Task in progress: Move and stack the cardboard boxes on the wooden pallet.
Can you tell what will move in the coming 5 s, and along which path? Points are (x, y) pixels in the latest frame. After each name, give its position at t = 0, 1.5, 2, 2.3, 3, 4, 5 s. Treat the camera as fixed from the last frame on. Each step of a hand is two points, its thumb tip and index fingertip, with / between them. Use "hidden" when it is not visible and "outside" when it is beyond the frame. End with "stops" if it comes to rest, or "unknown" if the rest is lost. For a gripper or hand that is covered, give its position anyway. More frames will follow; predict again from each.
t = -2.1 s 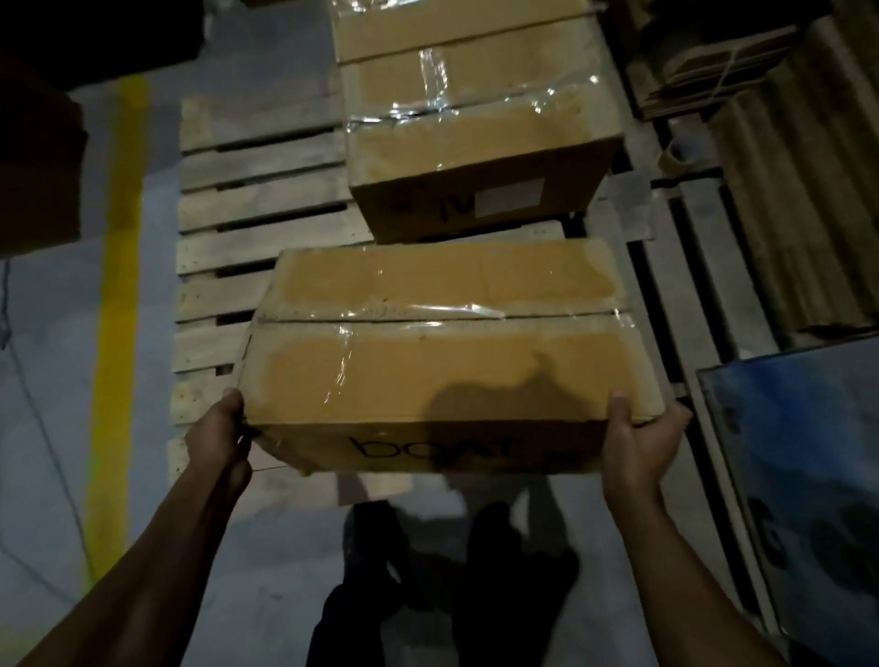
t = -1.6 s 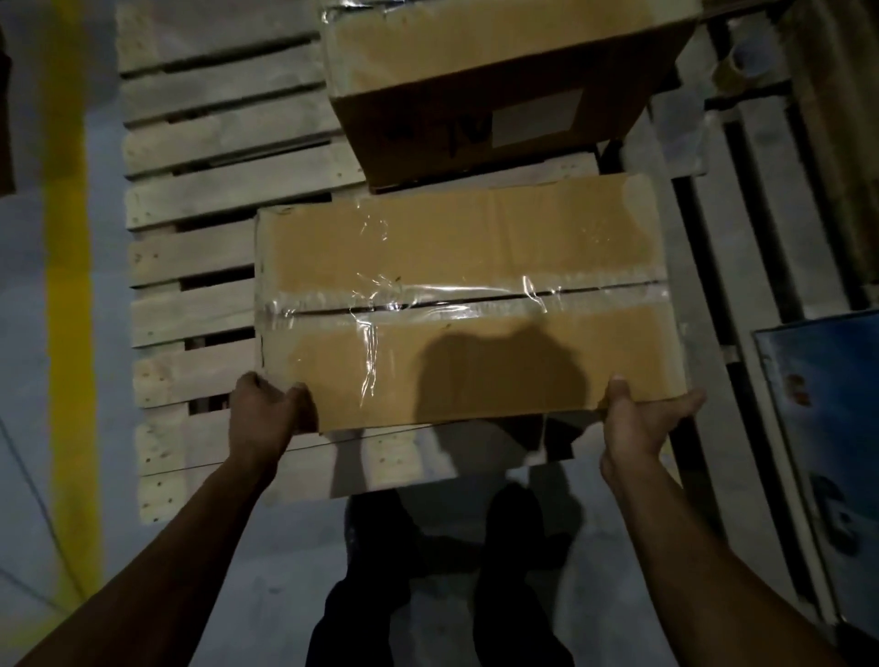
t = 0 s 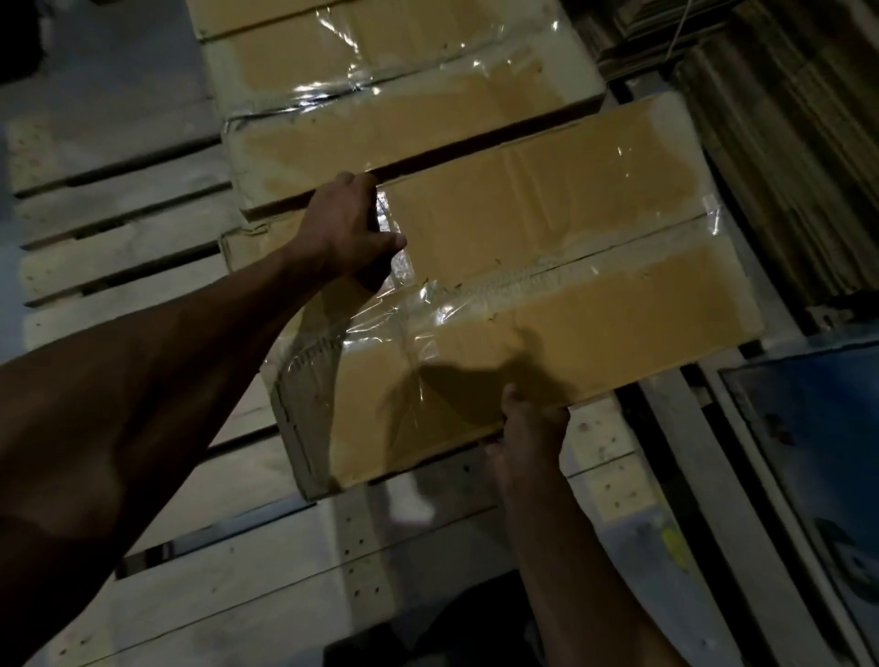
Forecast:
boAt cardboard box with pale worn edges: (494, 289) (484, 264) (482, 256) (482, 256) (482, 256) (482, 256) hidden
left hand: (406, 238)/(371, 208) (329, 308)/(275, 287) (337, 435)/(312, 433) (304, 587)/(275, 535) unknown

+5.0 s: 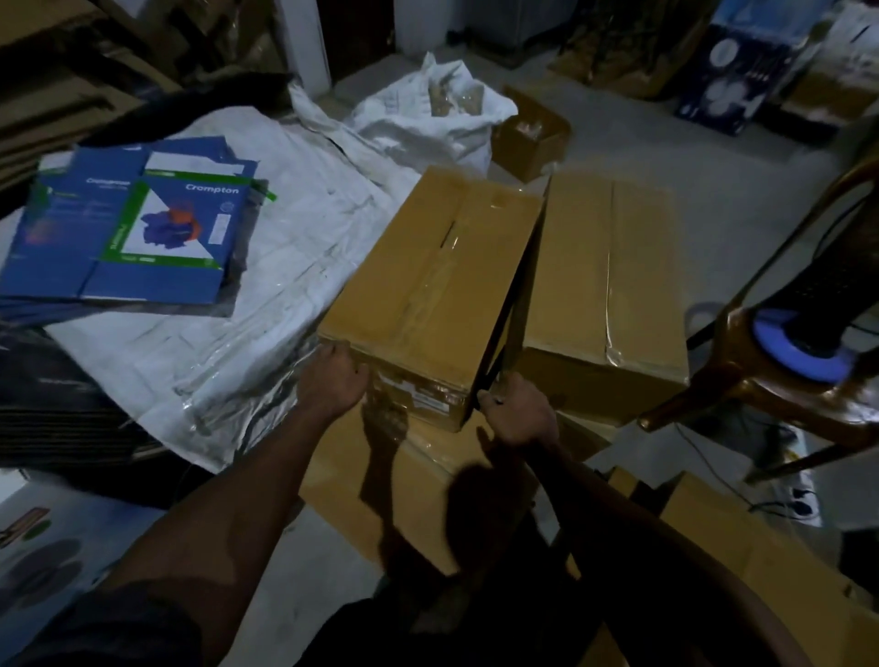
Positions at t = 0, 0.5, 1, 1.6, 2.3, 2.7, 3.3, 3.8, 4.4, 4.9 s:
plain taped cardboard box with a dark slit: (433, 286) (420, 254) (422, 247) (416, 251) (356, 343) (351, 358) (341, 396) (321, 602) outside hidden
left hand: (368, 359)/(345, 358) (368, 274)/(348, 267) (388, 280)/(372, 261) (387, 280)/(371, 260) (325, 386)/(311, 352) (321, 392)/(310, 350) (329, 390)/(314, 345) (276, 556)/(221, 498) outside unknown
right hand: (477, 387)/(501, 377) (451, 316)/(507, 310) (449, 309)/(502, 302) (451, 308)/(498, 304) (384, 421)/(454, 415) (382, 416)/(460, 411) (397, 422)/(460, 403) (406, 546)/(471, 479) outside outside

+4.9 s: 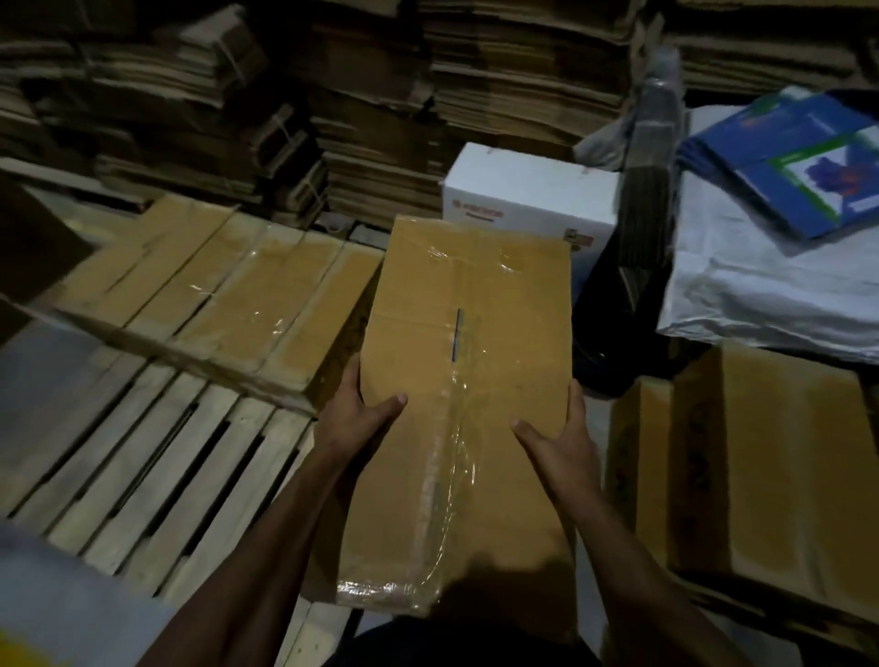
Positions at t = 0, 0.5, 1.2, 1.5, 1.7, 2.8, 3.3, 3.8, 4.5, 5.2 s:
plain taped cardboard box with a dark slit: (460, 413) (412, 380) (413, 305) (396, 308) (386, 317) (389, 335) stops
left hand: (409, 395)/(374, 355) (356, 366)/(327, 333) (367, 287)/(334, 277) (356, 292)/(335, 288) (353, 301)/(333, 294) (361, 322)/(348, 311) (357, 344)/(342, 321) (334, 370)/(330, 341) stops
right hand: (508, 416)/(569, 376) (459, 384)/(516, 347) (453, 309)/(494, 296) (433, 315)/(473, 303) (420, 323)/(459, 317) (417, 350)/(447, 343) (410, 347)/(444, 338) (413, 350)/(444, 342) (415, 353)/(445, 345) (406, 345)/(441, 342)

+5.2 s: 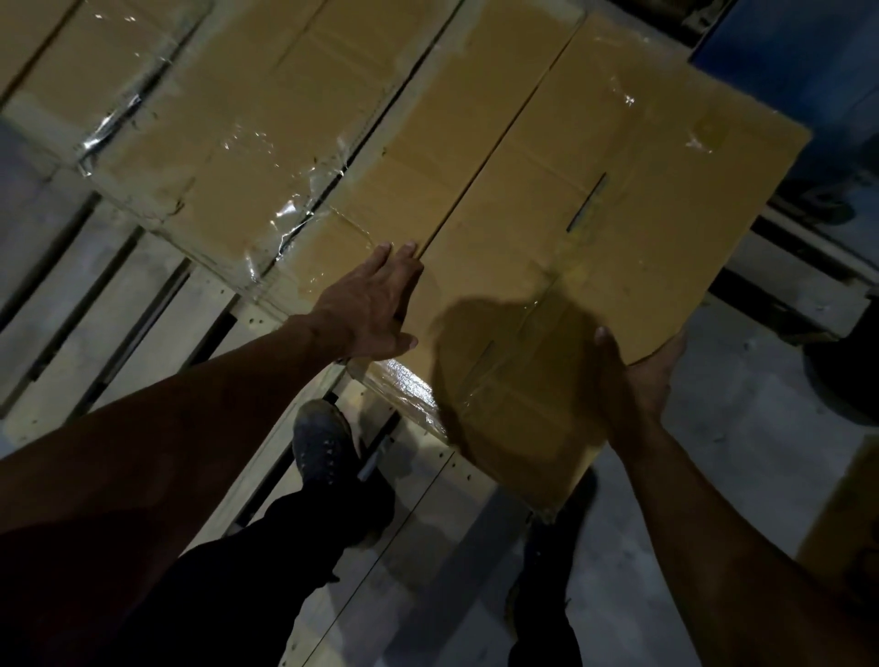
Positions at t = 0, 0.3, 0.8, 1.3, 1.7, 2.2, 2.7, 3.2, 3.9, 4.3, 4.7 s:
plain taped cardboard box with a dark slit: (563, 259) (559, 263) (555, 265) (527, 257) (529, 253) (524, 252) (521, 250) (519, 254) (541, 260) stops
left hand: (418, 342)/(415, 253) (419, 345)/(407, 258) (426, 345)/(408, 260) (514, 296)/(478, 252) (746, 278)/(681, 202) (704, 290)/(712, 190) (703, 291)/(709, 192) (690, 290)/(664, 203) (437, 516)/(377, 450) outside unknown
right hand: (604, 317)/(679, 313) (586, 364)/(633, 354) (589, 357)/(631, 351) (555, 401)/(566, 399) (549, 416)/(593, 395) (562, 416)/(578, 397) (556, 412)/(576, 393) (543, 413)/(570, 397) (773, 592)/(746, 553) outside/(583, 637) outside

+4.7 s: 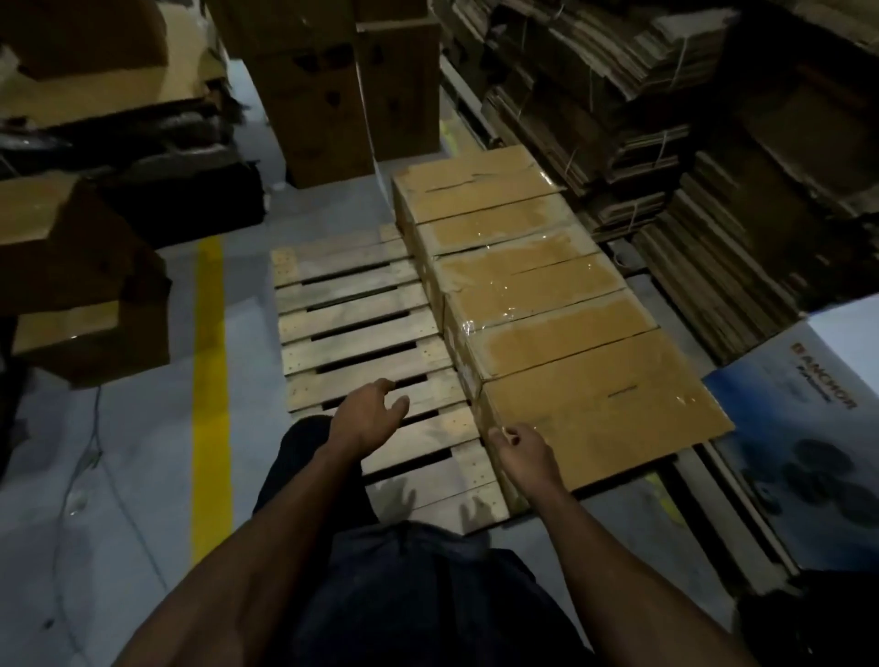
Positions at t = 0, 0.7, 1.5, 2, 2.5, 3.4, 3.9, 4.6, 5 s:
left hand: (406, 396)/(390, 384) (311, 419)/(324, 396) outside outside outside outside outside unknown
right hand: (492, 428)/(502, 431) (388, 482)/(419, 497) outside outside outside outside unknown

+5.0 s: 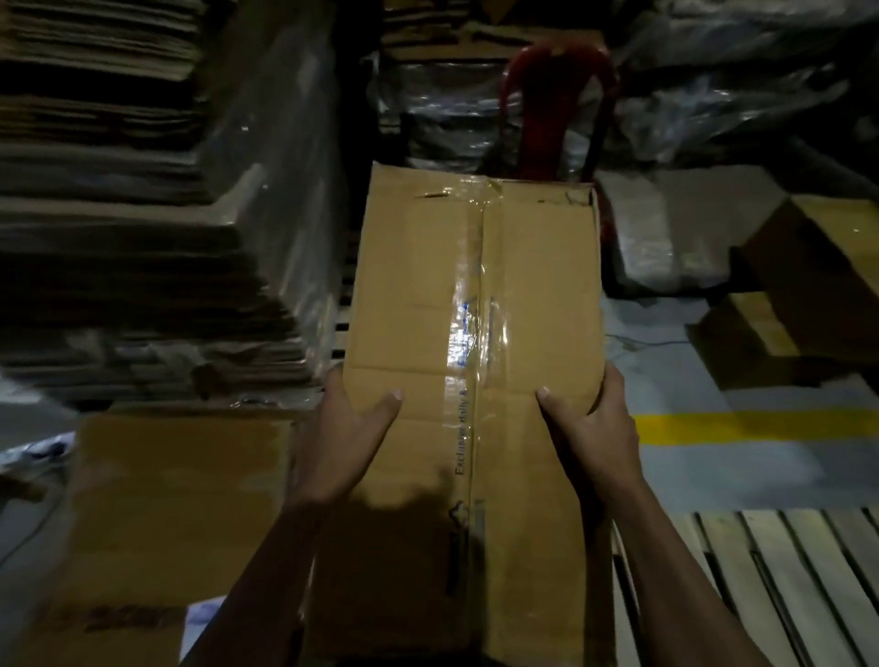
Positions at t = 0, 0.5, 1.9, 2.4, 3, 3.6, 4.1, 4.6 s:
Flipkart cardboard box: (471, 406) (627, 310) outside outside outside outside outside outside
left hand: (407, 388)/(367, 365) (577, 272)/(539, 221) outside outside outside outside outside outside
right hand: (543, 388)/(591, 357) (698, 303)/(767, 293) outside outside outside outside outside outside

